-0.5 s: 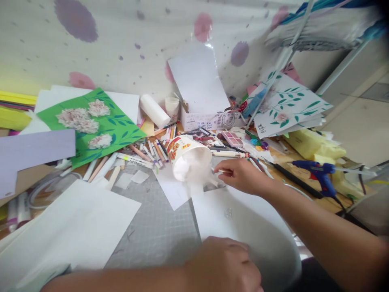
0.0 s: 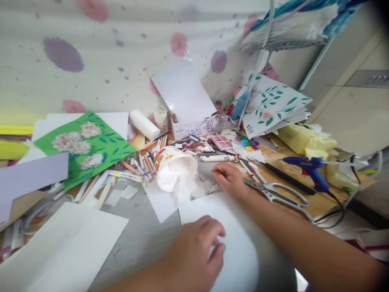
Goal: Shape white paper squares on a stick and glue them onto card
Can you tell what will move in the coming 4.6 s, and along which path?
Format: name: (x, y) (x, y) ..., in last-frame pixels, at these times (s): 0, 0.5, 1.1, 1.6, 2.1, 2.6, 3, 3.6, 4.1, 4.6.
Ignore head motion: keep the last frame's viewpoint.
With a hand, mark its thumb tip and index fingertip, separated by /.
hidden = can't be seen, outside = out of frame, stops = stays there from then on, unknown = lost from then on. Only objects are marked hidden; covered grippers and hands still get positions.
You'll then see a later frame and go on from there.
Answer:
pointed wooden craft stick: (211, 182) (215, 184) (209, 189) (220, 173) (217, 184) (216, 191) (216, 192) (216, 194) (220, 173) (215, 183)
small white paper square: hidden (208, 188) (201, 194) (204, 194) (208, 210) (215, 216) stops
left hand: (218, 249)/(223, 246) (200, 210)/(201, 209) (206, 205)/(201, 192) (199, 201)/(199, 205) (207, 212)/(207, 219) (211, 214)/(212, 219) (211, 212)/(211, 215) (210, 212)/(208, 216) (204, 207)/(207, 211) (199, 202)/(202, 194)
right hand: (210, 174)/(209, 169) (212, 189)/(215, 187) (209, 191)/(212, 193) (215, 180)/(215, 182) (211, 179)/(214, 190) (208, 190)/(214, 198) (209, 191)/(217, 199) (206, 194)/(216, 200) (218, 175)/(221, 181) (214, 189)/(215, 193)

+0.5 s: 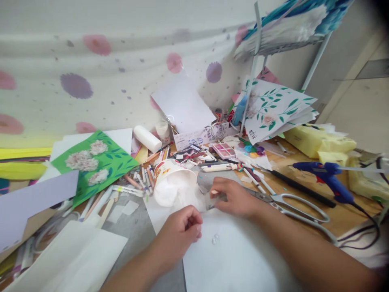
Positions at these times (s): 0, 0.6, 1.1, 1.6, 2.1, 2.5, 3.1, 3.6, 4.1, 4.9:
pointed wooden craft stick: (215, 196) (207, 203) (219, 184) (216, 198) (215, 205) (215, 206) (214, 209) (220, 185) (215, 196) (213, 201)
small white paper square: (208, 201) (199, 208) (203, 209) (209, 226) (216, 233) stops
left hand: (199, 226)/(200, 225) (204, 222)/(200, 206) (198, 217)/(198, 221) (206, 229)/(208, 237) (212, 231)/(213, 237) (211, 229)/(212, 231) (211, 228)/(209, 234) (204, 223)/(207, 228) (198, 217)/(201, 208) (199, 216)/(204, 201)
right hand: (212, 202)/(215, 200) (206, 206)/(210, 208) (215, 192)/(216, 195) (209, 192)/(213, 204) (207, 204)/(213, 213) (207, 206)/(216, 215) (204, 209)/(215, 216) (217, 187)/(220, 194) (214, 202)/(216, 207) (213, 204)/(213, 210)

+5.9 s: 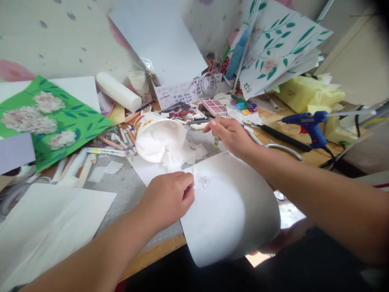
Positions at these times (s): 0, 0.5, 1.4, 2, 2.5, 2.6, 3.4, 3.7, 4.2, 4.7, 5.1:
pointed wooden craft stick: (215, 132) (213, 161) (216, 160) (209, 161) (209, 164) (208, 164) (212, 158) (209, 166) (208, 164) (206, 162) (201, 165)
small white paper square: (192, 171) (197, 172) (204, 175) (207, 178) (207, 179) (207, 179) (204, 176) hidden hidden hidden hidden
small white paper square: hidden hidden hidden hidden hidden hidden hidden (200, 166) (199, 169) (199, 180) (201, 179)
left hand: (187, 188)/(186, 195) (190, 175)/(184, 188) (197, 184)/(200, 189) (199, 182)/(202, 187) (198, 178)/(201, 181) (200, 177)/(202, 180) (189, 173)/(195, 172) (189, 176)/(197, 172) (190, 177)/(192, 183) (195, 188)/(197, 195) (197, 183)/(199, 188)
right hand: (208, 122)/(205, 135) (207, 163)/(212, 173) (210, 155)/(211, 166) (201, 160)/(207, 168) (201, 161)/(210, 169) (200, 162)/(210, 169) (216, 166)/(208, 167) (213, 169)/(216, 175) (206, 159)/(205, 167) (194, 161)/(203, 174) (192, 168)/(205, 177)

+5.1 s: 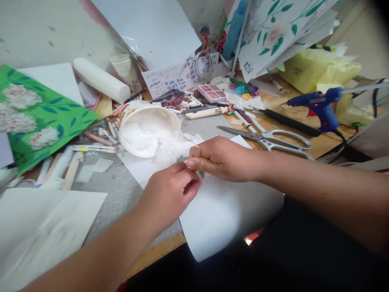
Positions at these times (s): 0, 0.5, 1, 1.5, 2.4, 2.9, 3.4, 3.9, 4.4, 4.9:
pointed wooden craft stick: (197, 158) (196, 158) (191, 157) (213, 129) (204, 127) (204, 138) (206, 136) (246, 181) (248, 194) (255, 196)
small white paper square: hidden hidden hidden hidden (191, 144) (193, 158) (189, 164) (191, 164) (212, 199) (206, 200)
left hand: (194, 179)/(196, 183) (192, 177)/(194, 180) (192, 176)/(193, 180) (188, 175)/(192, 178) (183, 178)/(187, 181) (189, 166)/(187, 163) (186, 170)/(183, 176) (186, 170)/(182, 177) (193, 199)/(187, 213) (196, 200)/(191, 207)
right hand: (186, 163)/(202, 171) (185, 161)/(198, 167) (178, 158)/(194, 166) (203, 115)/(207, 136) (197, 141)/(198, 142) (198, 157)/(200, 156) (200, 153)/(200, 150) (235, 164)/(227, 186) (238, 192)/(237, 207) (247, 197)/(237, 200)

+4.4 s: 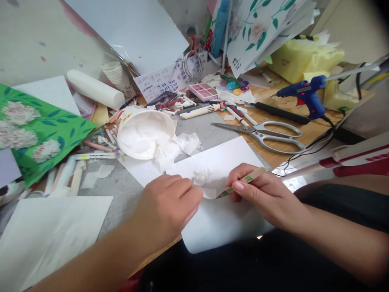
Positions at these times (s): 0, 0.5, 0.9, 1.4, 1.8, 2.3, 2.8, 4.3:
pointed wooden craft stick: (241, 183) (246, 184) (233, 210) (228, 218) (232, 224) (221, 216) (212, 215) (230, 211)
small white paper square: (210, 192) (205, 194) (205, 192) (204, 192) (204, 195) (203, 184) (202, 182) (206, 188)
left hand: (192, 193)/(188, 207) (196, 195)/(192, 201) (198, 193)/(192, 197) (195, 190)/(196, 192) (194, 189)/(197, 193) (194, 185)/(196, 189) (194, 185)/(196, 189) (196, 192)/(204, 196)
right hand: (232, 182)/(232, 196) (239, 186)/(231, 189) (223, 206)/(212, 203) (223, 212)/(210, 207) (224, 219)/(213, 212) (220, 211)/(207, 203) (213, 206)/(206, 203) (224, 207)/(213, 203)

